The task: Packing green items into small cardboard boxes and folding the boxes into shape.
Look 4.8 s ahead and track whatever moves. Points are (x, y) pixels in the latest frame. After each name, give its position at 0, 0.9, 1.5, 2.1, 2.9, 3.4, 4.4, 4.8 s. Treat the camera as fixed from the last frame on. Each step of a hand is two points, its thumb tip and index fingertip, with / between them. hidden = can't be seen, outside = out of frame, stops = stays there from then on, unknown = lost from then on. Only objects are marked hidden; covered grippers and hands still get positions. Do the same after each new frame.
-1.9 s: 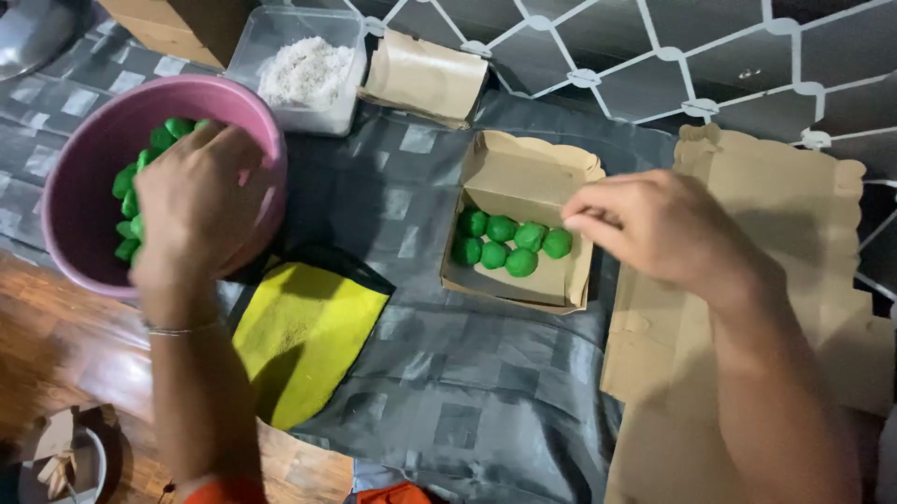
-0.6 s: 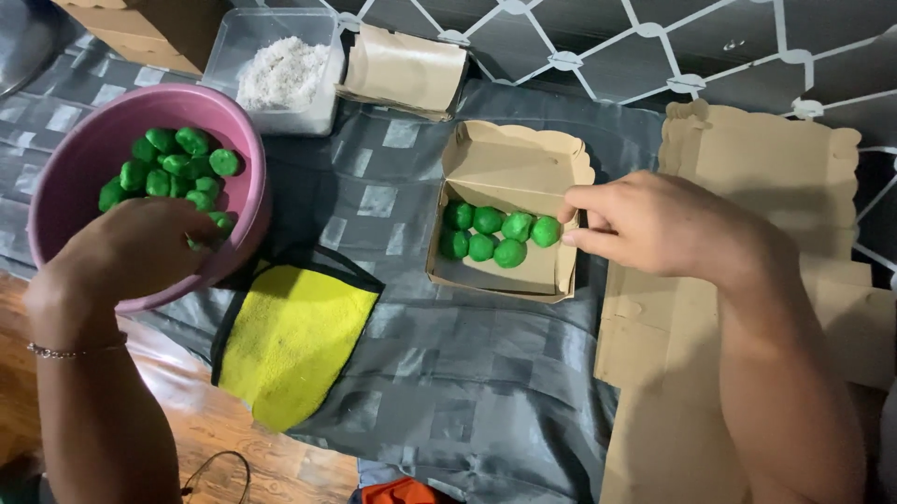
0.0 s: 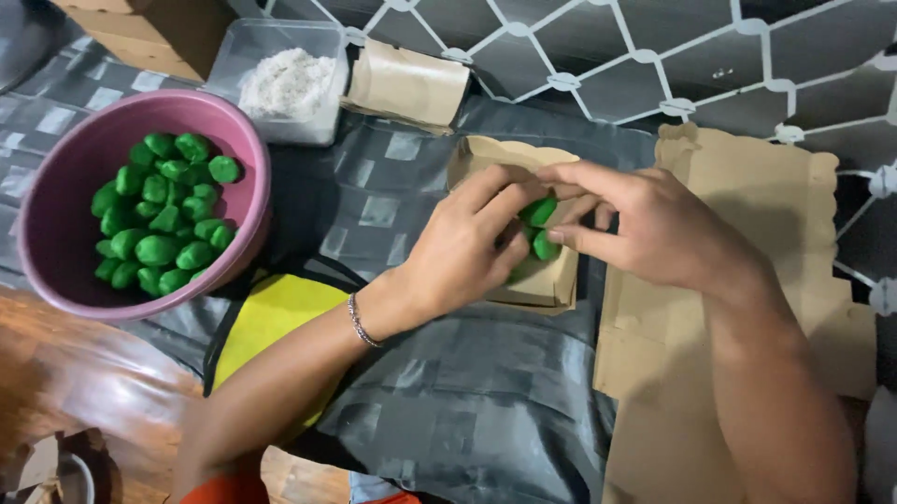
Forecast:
open brown cardboard food box: (514, 224) (514, 224) (514, 224) (514, 224) (511, 216) (489, 200) (504, 198) (508, 196)
green dough ball: (540, 210) (536, 266) (531, 268) (536, 269) (492, 257) stops
left hand: (520, 227)/(539, 197) (506, 269)/(499, 242) (500, 270)/(507, 239) (447, 155)/(438, 143) (447, 167)/(453, 144) (437, 158)/(438, 141) (404, 180)/(418, 166) (355, 224)/(370, 211)
right hand: (554, 243)/(536, 174) (548, 286)/(554, 267) (524, 272)/(546, 252) (530, 243)/(529, 259) (529, 226)/(521, 218) (409, 176)/(404, 171) (318, 85)/(312, 89) (316, 92)/(311, 95)

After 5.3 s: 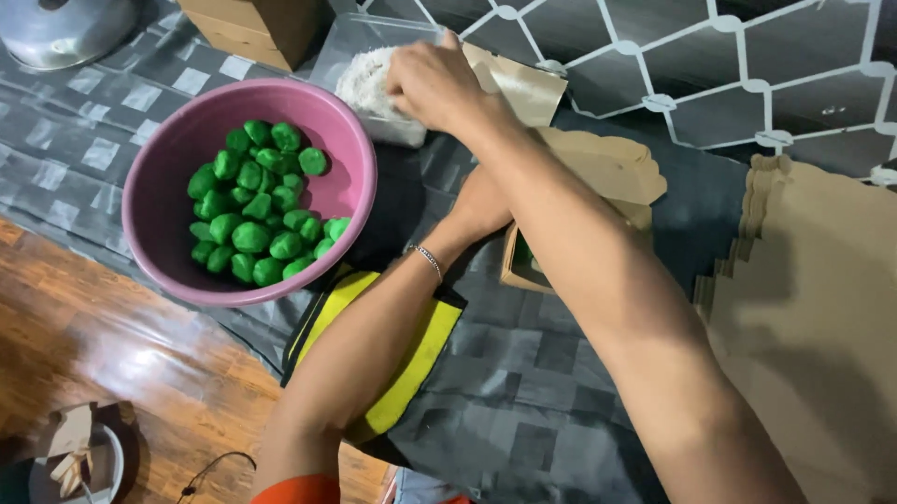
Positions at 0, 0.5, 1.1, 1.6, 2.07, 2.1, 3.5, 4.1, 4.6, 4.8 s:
pinch of white grated coconut: hidden (397, 98) (525, 120) (524, 267) (523, 270) (525, 269) hidden hidden hidden hidden
left hand: (513, 188)/(518, 183) (530, 179)/(531, 180) (537, 172)/(536, 154) (548, 150)/(520, 125) (555, 156)/(526, 124) (555, 156)/(526, 124) (553, 169)/(533, 130) (554, 178)/(531, 126) (551, 185)/(547, 128) (548, 187)/(542, 127)
right hand: (391, 104)/(398, 106) (396, 95)/(398, 97) (528, 121)/(526, 115) (530, 255)/(521, 260) (538, 268)/(525, 277) (540, 265)/(525, 275) (531, 266)/(544, 276) (534, 258)/(555, 275) (553, 264)/(572, 276) (543, 267)/(554, 278)

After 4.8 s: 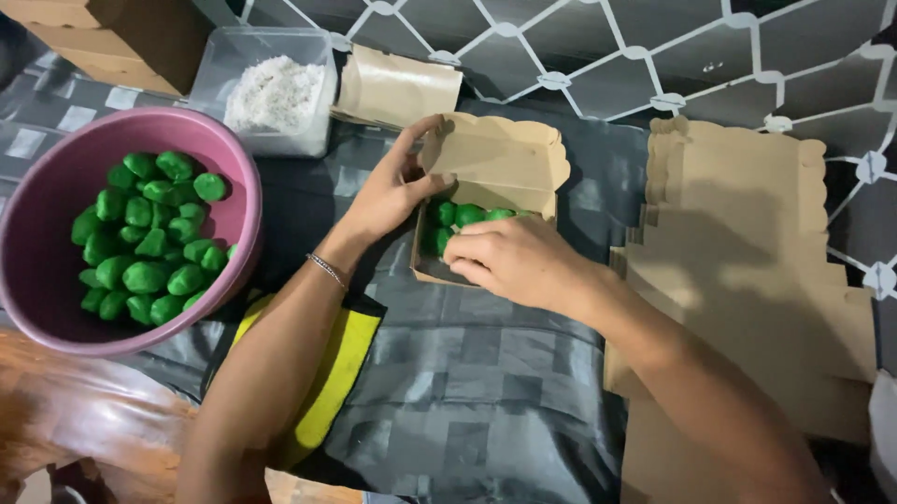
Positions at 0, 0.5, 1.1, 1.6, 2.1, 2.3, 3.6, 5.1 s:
left hand: (450, 179)/(438, 118) (453, 175)/(457, 133) (452, 176)/(454, 140) (453, 178)/(454, 137) (453, 179)/(453, 136) stops
right hand: (453, 260)/(467, 270) (458, 248)/(472, 260) (464, 254)/(454, 260) (458, 253)/(465, 264) (465, 243)/(457, 248) (461, 247)/(446, 238) (460, 244)/(438, 225) (435, 213)/(424, 209)

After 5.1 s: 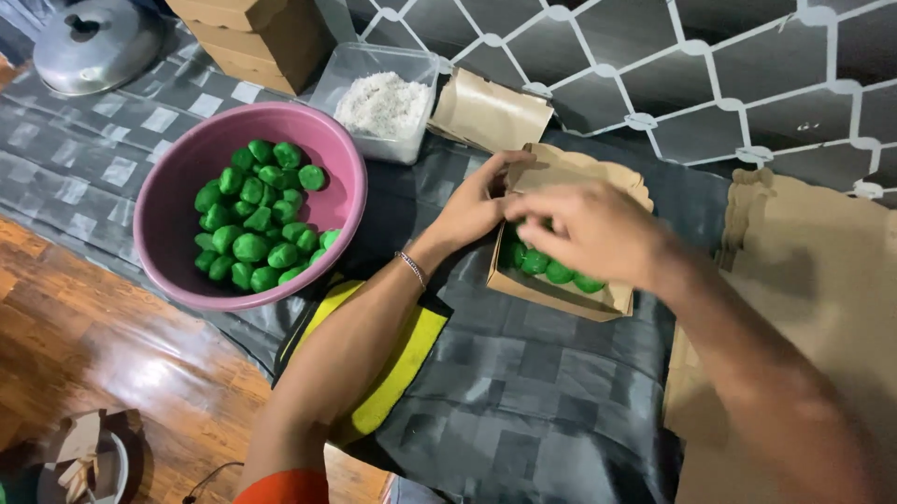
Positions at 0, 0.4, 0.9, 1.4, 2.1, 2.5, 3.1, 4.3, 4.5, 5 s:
pinch of white grated coconut: hidden hidden hidden hidden hidden hidden (386, 118) (538, 234) (551, 284) (540, 285)
left hand: (527, 198)/(537, 156) (529, 203)/(525, 185) (515, 199)/(526, 181) (517, 199)/(528, 178) (520, 201)/(531, 178) (522, 201)/(532, 178) (523, 203)/(532, 176) (529, 207)/(540, 159) stops
right hand: (522, 227)/(510, 223) (403, 121)/(384, 106) (398, 120)/(387, 127) (397, 124)/(397, 126) (385, 116)/(401, 121) (385, 123)/(395, 124) (389, 124)/(409, 128) (544, 238)/(534, 232) (554, 282)/(547, 287) (553, 279)/(559, 295)

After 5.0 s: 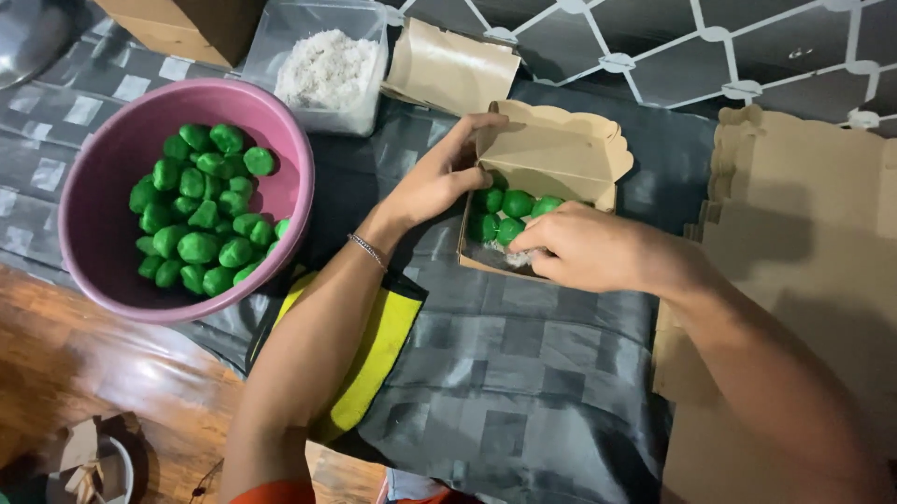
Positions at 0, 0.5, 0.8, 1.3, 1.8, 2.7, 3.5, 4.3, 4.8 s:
left hand: (488, 178)/(507, 119) (487, 179)/(508, 120) (488, 178)/(509, 118) (487, 179)/(508, 117) (486, 179)/(508, 118) (493, 181)/(508, 121) (494, 180)/(509, 120) (494, 180)/(501, 127) (491, 173)/(501, 144)
right hand: (530, 250)/(538, 266) (532, 250)/(539, 266) (533, 257)/(549, 268) (534, 264)/(546, 267) (532, 261)/(541, 260) (533, 251)/(537, 252) (530, 258)/(520, 262) (422, 85)/(414, 84) (345, 84)/(340, 73)

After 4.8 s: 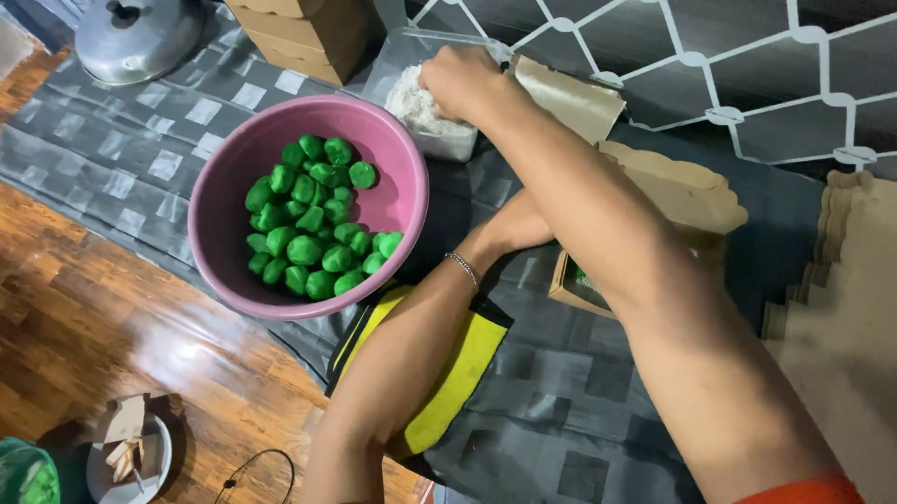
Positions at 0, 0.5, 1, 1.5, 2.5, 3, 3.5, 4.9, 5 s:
open brown cardboard food box: (645, 235) (644, 240) (642, 239) (642, 241) (640, 242) (644, 237) (664, 231) (651, 232) (650, 232)
pinch of white grated coconut: hidden hidden (436, 91) (457, 86) (467, 69) (675, 220) (656, 298) stops
left hand: (588, 210)/(597, 183) (589, 216)/(601, 187) (593, 211)/(594, 194) (589, 217)/(601, 174) (590, 216)/(612, 154) (590, 220)/(622, 164) (617, 304)/(631, 175) (618, 199)/(594, 135) (617, 198)/(594, 135)
right hand: (446, 110)/(443, 101) (439, 94)/(444, 90) (440, 99)/(457, 98) (454, 95)/(477, 97) (463, 75)/(477, 78) (677, 224)/(668, 212) (666, 296)/(666, 302) (658, 308)/(684, 324) (665, 308)/(680, 325)

